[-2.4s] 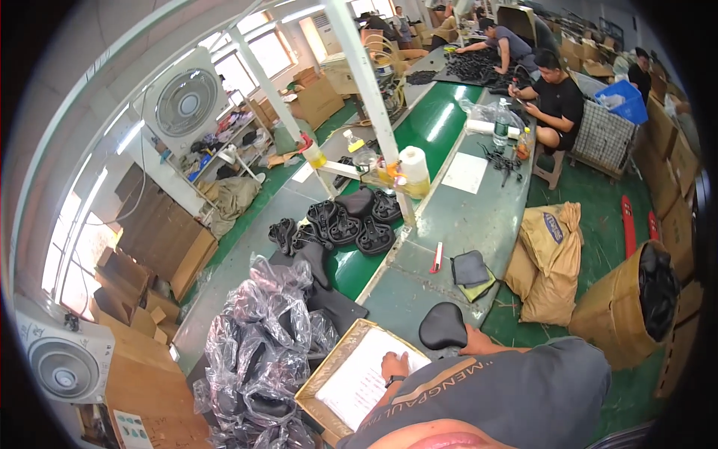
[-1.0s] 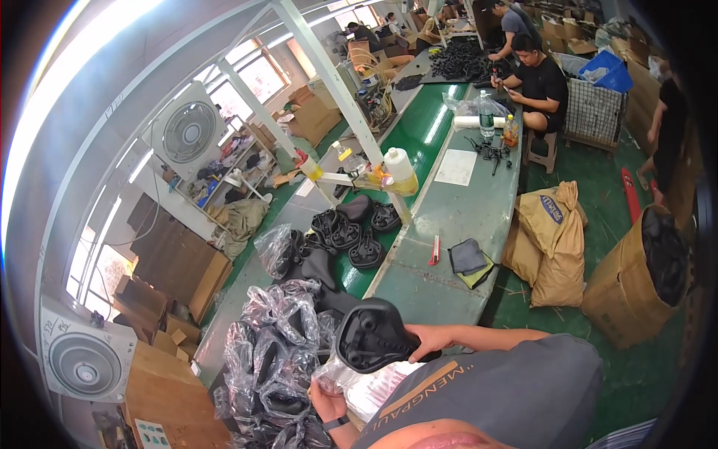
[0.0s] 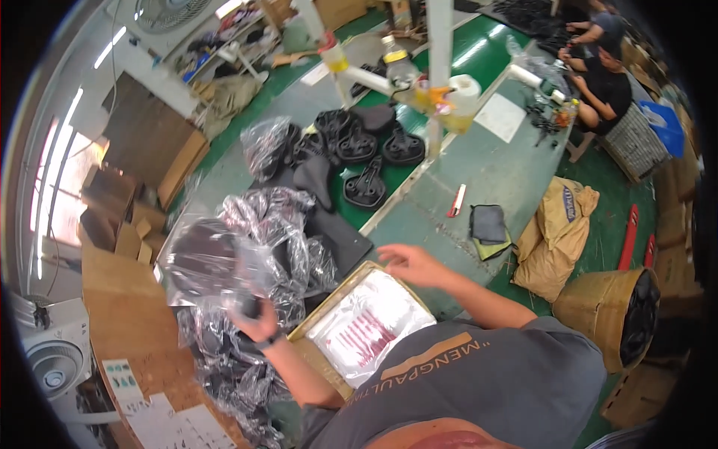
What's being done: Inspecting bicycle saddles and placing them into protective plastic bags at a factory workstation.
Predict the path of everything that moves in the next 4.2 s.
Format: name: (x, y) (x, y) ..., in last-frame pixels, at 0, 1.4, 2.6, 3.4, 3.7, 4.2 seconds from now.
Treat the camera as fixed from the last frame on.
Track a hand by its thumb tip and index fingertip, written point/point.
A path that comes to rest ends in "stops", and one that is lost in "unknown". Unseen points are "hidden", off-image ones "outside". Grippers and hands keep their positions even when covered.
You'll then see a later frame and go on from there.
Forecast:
black bicycle saddle: (365, 186) (447, 278) (448, 295) (380, 322) (378, 344) (382, 325)
clear plastic bag: hidden hidden (362, 311) (358, 360) (365, 370) (381, 328)
left hand: (227, 296)/(235, 280) (399, 301)/(397, 303) (371, 320)/(372, 319) (331, 373)/(334, 372) (341, 365)/(346, 363) (422, 372)/(412, 360)
right hand: (392, 271)/(382, 250) (457, 285)/(465, 271) (441, 301)/(437, 309) (405, 344)/(396, 335) (420, 350)/(400, 333) (417, 337)/(400, 318)

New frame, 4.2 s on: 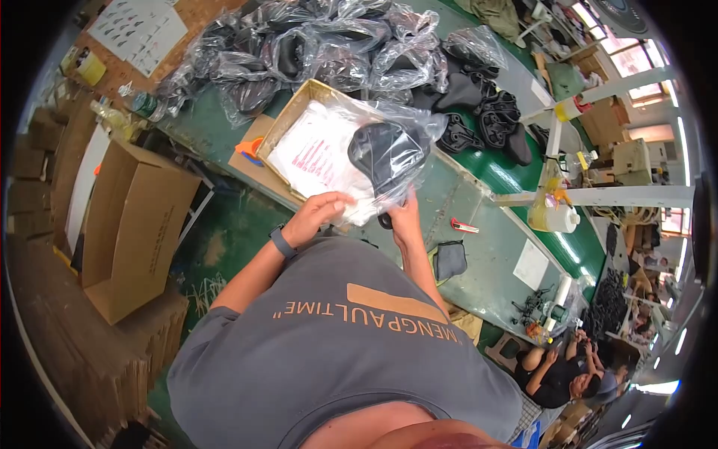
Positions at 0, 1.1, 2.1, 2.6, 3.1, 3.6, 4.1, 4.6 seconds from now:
black bicycle saddle: (387, 159) (165, 235) hidden hidden hidden hidden hidden hidden
clear plastic bag: (390, 157) (176, 230) hidden hidden hidden hidden hidden hidden
black bicycle saddle: (458, 135) (458, 135) (458, 135) (458, 135) (435, 143) (406, 208) (408, 191) (330, 164)
clear plastic bag: hidden hidden hidden hidden hidden (342, 158) (331, 172) (298, 213)
left hand: (347, 212)/(351, 199) (194, 251)/(174, 234) (256, 237)/(252, 214) (340, 229)/(340, 207) (362, 181)/(364, 169) (350, 171)/(343, 167) (325, 161)/(317, 147) (298, 181)/(302, 193)
right hand: (375, 199)/(386, 179) (277, 190)/(289, 159) (308, 161)/(310, 152) (446, 159)/(457, 147) (437, 149)/(442, 136) (416, 226)/(437, 221) (412, 202)/(407, 203) (328, 229)/(319, 202)

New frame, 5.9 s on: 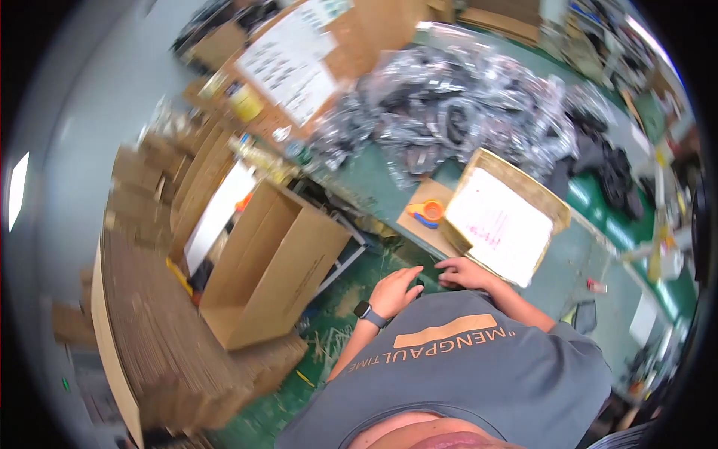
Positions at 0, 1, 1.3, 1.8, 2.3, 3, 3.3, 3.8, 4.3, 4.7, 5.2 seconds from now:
black bicycle saddle: hidden (608, 184) (598, 193) (548, 264) stops
black bicycle saddle: hidden (609, 125) (609, 125) (609, 125) (592, 121) (593, 162) (603, 209) (556, 287) (544, 290) (551, 280) (579, 258)
black bicycle saddle: (586, 151) (586, 151) (586, 151) (586, 151) (586, 151) (571, 208) (580, 246) stops
black bicycle saddle: hidden (605, 143) (605, 143) (605, 143) (605, 143) (599, 201) (600, 226) stops
left hand: (421, 288)/(421, 267) (549, 219)/(554, 201) (557, 200)/(543, 201) (562, 201)/(555, 201) (563, 203)/(557, 200) (560, 198)/(553, 198) (560, 192)/(553, 191) (534, 256)/(529, 247) (522, 246)/(521, 246) (520, 239)/(517, 240) (519, 224)/(519, 227)
right hand: (442, 276)/(438, 269) (609, 194)/(617, 190) (609, 197)/(610, 198) (601, 164)/(602, 160) (599, 113)/(605, 116) (587, 166)/(601, 167) (610, 215)/(606, 212) (566, 297)/(570, 293) (548, 310)/(547, 304) (556, 301)/(551, 297) (571, 295)/(570, 279)

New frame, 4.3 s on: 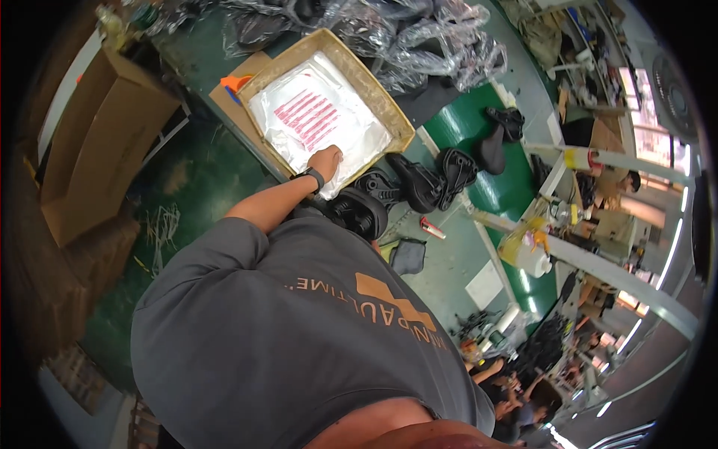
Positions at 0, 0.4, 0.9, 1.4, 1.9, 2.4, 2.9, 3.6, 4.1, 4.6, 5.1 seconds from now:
black bicycle saddle: (357, 213) (363, 206) (393, 198) (341, 142) (249, 92) (202, 22) (187, 25) outside hidden hidden hidden
clear plastic bag: hidden (317, 124) (314, 125) (293, 140) (219, 141) (116, 109) (139, 70) outside hidden hidden hidden
left hand: (340, 155)/(340, 155) (339, 146)/(337, 147) (335, 128)/(337, 132) (319, 167)/(322, 169) (216, 137)/(229, 143) (105, 91)/(107, 88) (115, 72)/(117, 70) (78, 96)/(70, 83) (137, 111)/(141, 102) (223, 139)/(238, 122) (332, 170)/(332, 163)
right hand: (356, 238)/(360, 229) (363, 232)/(362, 224) (371, 237)/(377, 216) (332, 186)/(330, 168) (256, 144)/(258, 130) (192, 96)/(208, 62) (175, 85)/(184, 76) outside (215, 103)/(218, 91) (362, 221)/(372, 223) (407, 195)/(393, 199)

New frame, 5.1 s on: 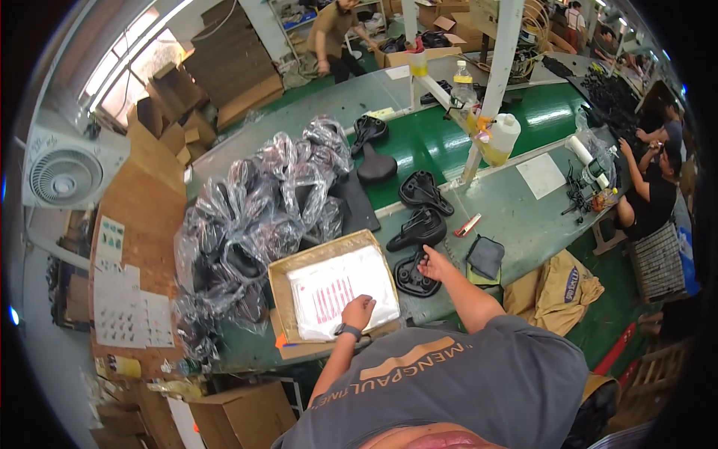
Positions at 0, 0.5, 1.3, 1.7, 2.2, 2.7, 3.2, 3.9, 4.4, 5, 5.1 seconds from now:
black bicycle saddle: (416, 275) (436, 286) (371, 260) (304, 286) (293, 295) (324, 294) (319, 292) (265, 260) hidden hidden hidden
clear plastic bag: hidden (339, 292) (328, 293) (325, 323) (325, 331) (320, 332) (293, 322) (264, 257) hidden hidden hidden
left hand: (374, 302)/(370, 299) (378, 286)/(377, 290) (318, 289)/(321, 286) (319, 313)/(322, 311) (317, 322)/(320, 321) (314, 328)/(324, 326) (273, 298)/(280, 300) (284, 290)/(289, 278) (229, 296)/(229, 295) (355, 301)/(355, 295) (360, 296)/(359, 291)
right hand: (425, 244)/(424, 256) (447, 295)/(455, 289) (385, 297)/(383, 278) (329, 316)/(324, 304) (319, 327)/(317, 312) (336, 325)/(334, 313) (348, 330)/(339, 294) (351, 320)/(337, 295) (400, 298)/(401, 277) (410, 249)/(418, 235) (406, 249)/(415, 240)

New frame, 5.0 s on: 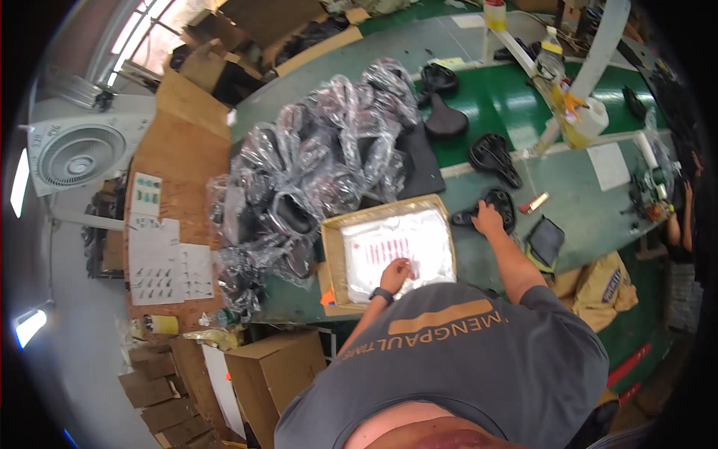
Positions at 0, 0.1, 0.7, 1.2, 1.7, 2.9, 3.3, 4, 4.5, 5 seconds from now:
black bicycle saddle: (490, 211) (490, 213) (508, 258) (498, 249) (401, 252) (406, 258) (336, 238) hidden hidden hidden
clear plastic bag: hidden hidden (395, 252) (394, 255) (394, 287) (387, 278) (333, 232) hidden hidden hidden
left hand: (409, 267)/(410, 259) (415, 261)/(414, 255) (436, 252)/(430, 251) (409, 253)/(412, 252) (401, 271)/(408, 271) (378, 295)/(386, 289) (355, 274)/(360, 262) (347, 254)/(350, 255) (405, 273)/(403, 263) (432, 256)/(425, 254)
right hand: (473, 218)/(483, 204) (470, 217)/(479, 208) (516, 274)/(513, 271) (507, 274)/(510, 260) (424, 286)/(413, 269) (425, 294)/(438, 250) (397, 322)/(380, 291) (457, 286)/(463, 260) (497, 183)/(513, 164) (487, 189)/(505, 178)

